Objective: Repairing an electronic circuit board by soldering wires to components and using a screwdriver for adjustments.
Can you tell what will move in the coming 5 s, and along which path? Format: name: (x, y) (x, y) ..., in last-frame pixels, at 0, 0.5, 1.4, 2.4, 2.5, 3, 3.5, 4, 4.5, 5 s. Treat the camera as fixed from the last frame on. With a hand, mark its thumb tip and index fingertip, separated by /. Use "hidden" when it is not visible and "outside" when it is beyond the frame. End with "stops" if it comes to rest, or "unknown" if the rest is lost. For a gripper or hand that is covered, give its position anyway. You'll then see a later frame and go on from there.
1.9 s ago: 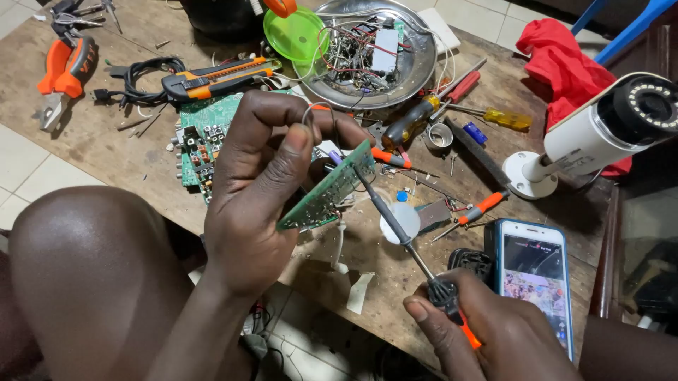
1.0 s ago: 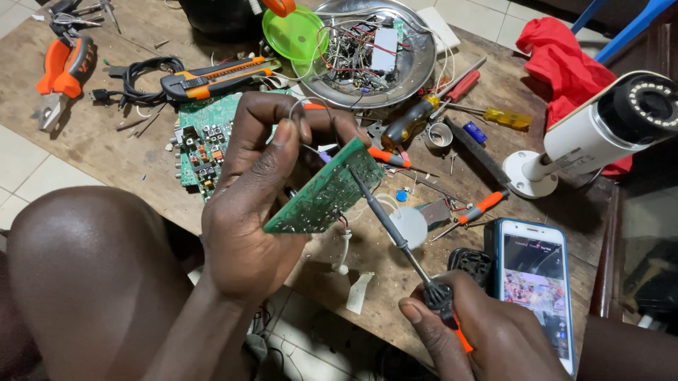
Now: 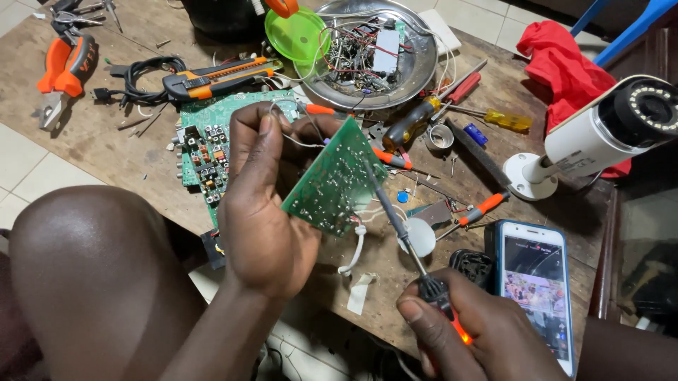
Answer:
soldering iron with orange handle: (432, 289) (461, 271) (557, 217) (623, 215) (628, 213) (646, 203) (598, 211) (559, 215) (562, 215) (555, 217)
small green circuit board: (337, 180) (381, 234) (426, 249) stops
flat red phone battery: hidden hidden (355, 180) (356, 173) (355, 174) (363, 171) (408, 166) (472, 209) (487, 213) (477, 218)
small purple capacitor: (326, 142) (435, 296) stops
left hand: (289, 131)/(308, 132) (359, 157)/(378, 155) (450, 238)/(451, 230) (351, 185)/(337, 175) (353, 185)/(333, 178) (356, 179)/(342, 169) (404, 183)/(414, 160) (458, 225)/(479, 194) (468, 237)/(489, 199) (463, 245)/(483, 212)
right hand: (419, 302)/(424, 306) (438, 287)/(432, 291) (491, 236)/(498, 231) (526, 234)/(531, 216) (533, 232)/(534, 214) (542, 224)/(549, 214) (514, 235)/(511, 222) (490, 243)/(490, 232) (488, 245)/(496, 228) (482, 253)/(498, 230)

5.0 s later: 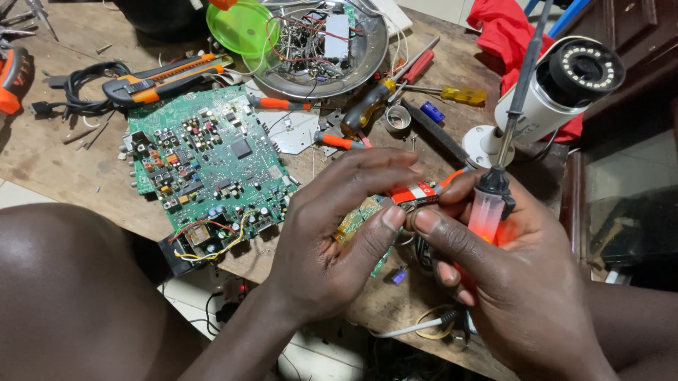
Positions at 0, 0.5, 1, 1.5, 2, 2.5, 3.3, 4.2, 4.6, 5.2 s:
soldering iron with orange handle: (493, 184) (487, 183) (485, 184) (486, 185) (482, 188) (486, 186) (497, 183) (483, 190) (478, 188) (477, 176)
flat red phone battery: (413, 193) (408, 188) (406, 190) (400, 189) (406, 197) (405, 191) (410, 186) (389, 179) (398, 189) (383, 197)
left hand: (399, 220)/(416, 185) (391, 220)/(408, 187) (391, 228)/(409, 189) (391, 218)/(402, 182) (402, 226)/(405, 205) (417, 245)/(414, 199) (411, 227)/(410, 170) (406, 222)/(382, 143) (404, 218)/(400, 170) (403, 213)/(403, 192)
right hand: (429, 227)/(443, 203) (426, 228)/(442, 201) (424, 230)/(441, 205) (425, 227)/(434, 202) (430, 223)/(424, 200) (433, 218)/(430, 199) (442, 210)/(437, 195) (438, 204)/(425, 198) (436, 207)/(422, 197) (436, 202)/(428, 190)

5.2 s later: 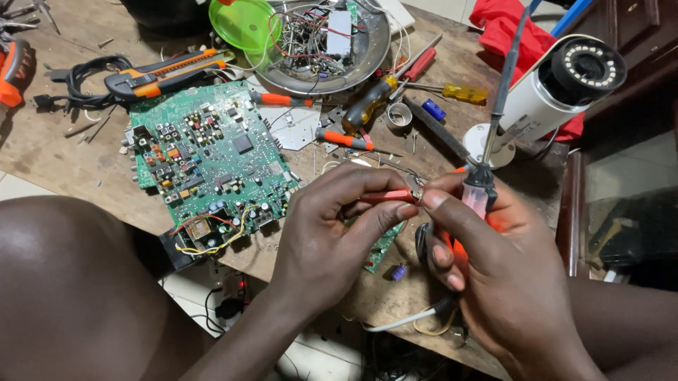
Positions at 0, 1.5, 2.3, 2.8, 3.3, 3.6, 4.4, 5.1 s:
soldering iron with orange handle: (480, 178) (516, 170) (517, 170) (511, 174) stops
left hand: (407, 212)/(407, 192) (307, 148)/(305, 149) (309, 146)/(314, 127) (319, 143)/(312, 129) (309, 143)/(297, 141) (304, 143)/(293, 144) (301, 143)/(296, 145) (302, 145)/(290, 144)
right hand: (439, 203)/(431, 191) (463, 200)/(457, 186) (465, 201)/(457, 189) (463, 201)/(455, 189) (462, 205)/(453, 194) (458, 207)/(452, 195) stops

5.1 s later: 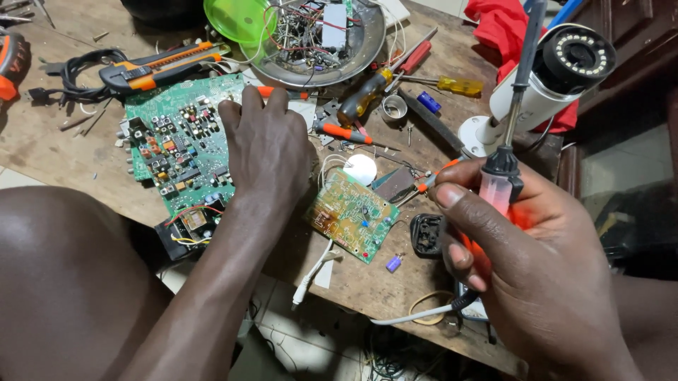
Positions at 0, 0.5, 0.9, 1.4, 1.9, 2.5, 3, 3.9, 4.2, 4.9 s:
soldering iron with orange handle: (501, 165) (526, 157) (459, 180) (452, 178) (454, 176) (475, 173) (479, 171) (472, 173) (471, 172) (460, 180)
flat red phone battery: hidden (302, 122) (366, 207) (365, 171) (382, 167) (399, 174) (410, 176) (408, 187) (404, 183) (395, 201)
left hand: (297, 138)/(284, 136) (324, 122)/(322, 132) (392, 236)/(392, 228) (377, 202)/(393, 171) (389, 187)/(403, 159) (399, 187)/(410, 167) (393, 191)/(420, 167) (388, 210)/(421, 180) (382, 207)/(417, 171) (381, 213)/(402, 198)
right hand: (452, 196)/(441, 185) (469, 188)/(459, 177) (418, 202)/(404, 190) (419, 200)/(405, 199) (416, 198)/(404, 197) (417, 205)/(427, 183) (423, 201)/(438, 184) (422, 206)/(427, 190) (425, 204)/(425, 182) (422, 208)/(418, 204)

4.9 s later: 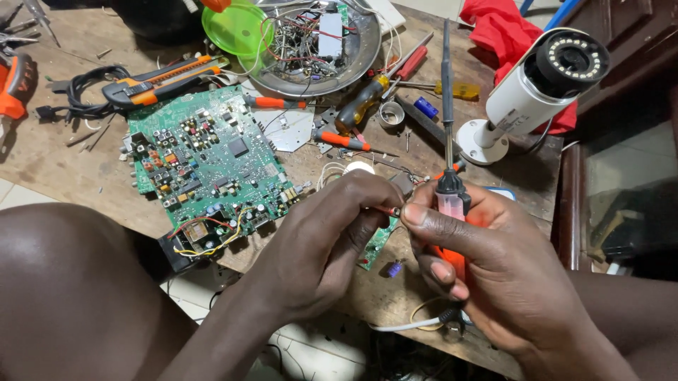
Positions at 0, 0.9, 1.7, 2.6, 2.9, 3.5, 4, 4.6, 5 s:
soldering iron with orange handle: (450, 186) (451, 182) (425, 237) (442, 239) (443, 242) (459, 258) (460, 260) (457, 254) (450, 256)
flat red phone battery: (386, 210) (383, 194) (300, 131) (289, 133) (292, 139) (285, 149) (285, 152) (285, 150) (285, 144)
left hand: (372, 222)/(392, 207) (380, 210)/(393, 200) (312, 146)/(320, 122) (302, 153)/(299, 123) (305, 158)/(302, 128) (298, 173)/(294, 150) (297, 175)/(302, 154) (297, 173)/(304, 149) (299, 166)/(303, 144)
right hand: (414, 215)/(410, 211) (417, 205)/(412, 211) (409, 262)/(448, 293) (426, 263)/(466, 302) (433, 270)/(463, 299) (448, 281)/(448, 308) (449, 283)/(438, 299) (446, 284)/(438, 283) (440, 284)/(462, 309)

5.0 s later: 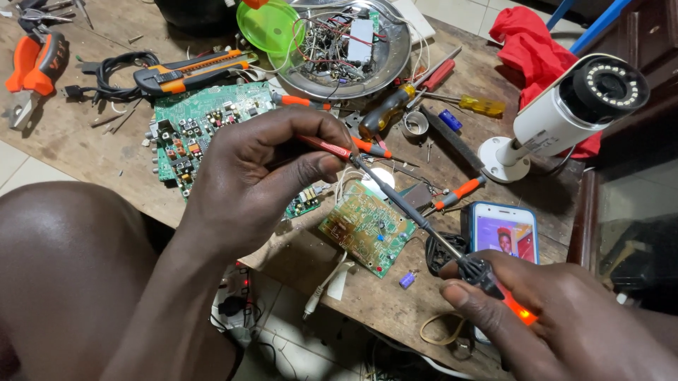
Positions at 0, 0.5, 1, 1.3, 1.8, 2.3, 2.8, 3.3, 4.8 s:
soldering iron with orange handle: (474, 271) (471, 267) (490, 263) (611, 225) (603, 242) (592, 244) (591, 250) (567, 270) (558, 279)
flat red phone battery: (326, 146) (325, 144) (336, 143) (340, 139) (356, 146) (368, 154) (373, 164) (381, 176) (380, 187)
left hand: (338, 169)/(344, 147) (338, 167)/(346, 146) (349, 163)/(357, 139) (351, 156)/(359, 132) (365, 161)/(371, 134) (376, 170)/(383, 142) (382, 178)/(391, 150) (388, 189)/(397, 164) (386, 201)/(396, 179)
right hand: (462, 298)/(482, 326) (459, 294)/(480, 316) (478, 295)/(472, 298) (584, 242)/(555, 241) (590, 265)/(568, 251) (579, 266)/(562, 259) (577, 274)/(560, 266) (556, 291)/(544, 278) (545, 305)/(526, 286)

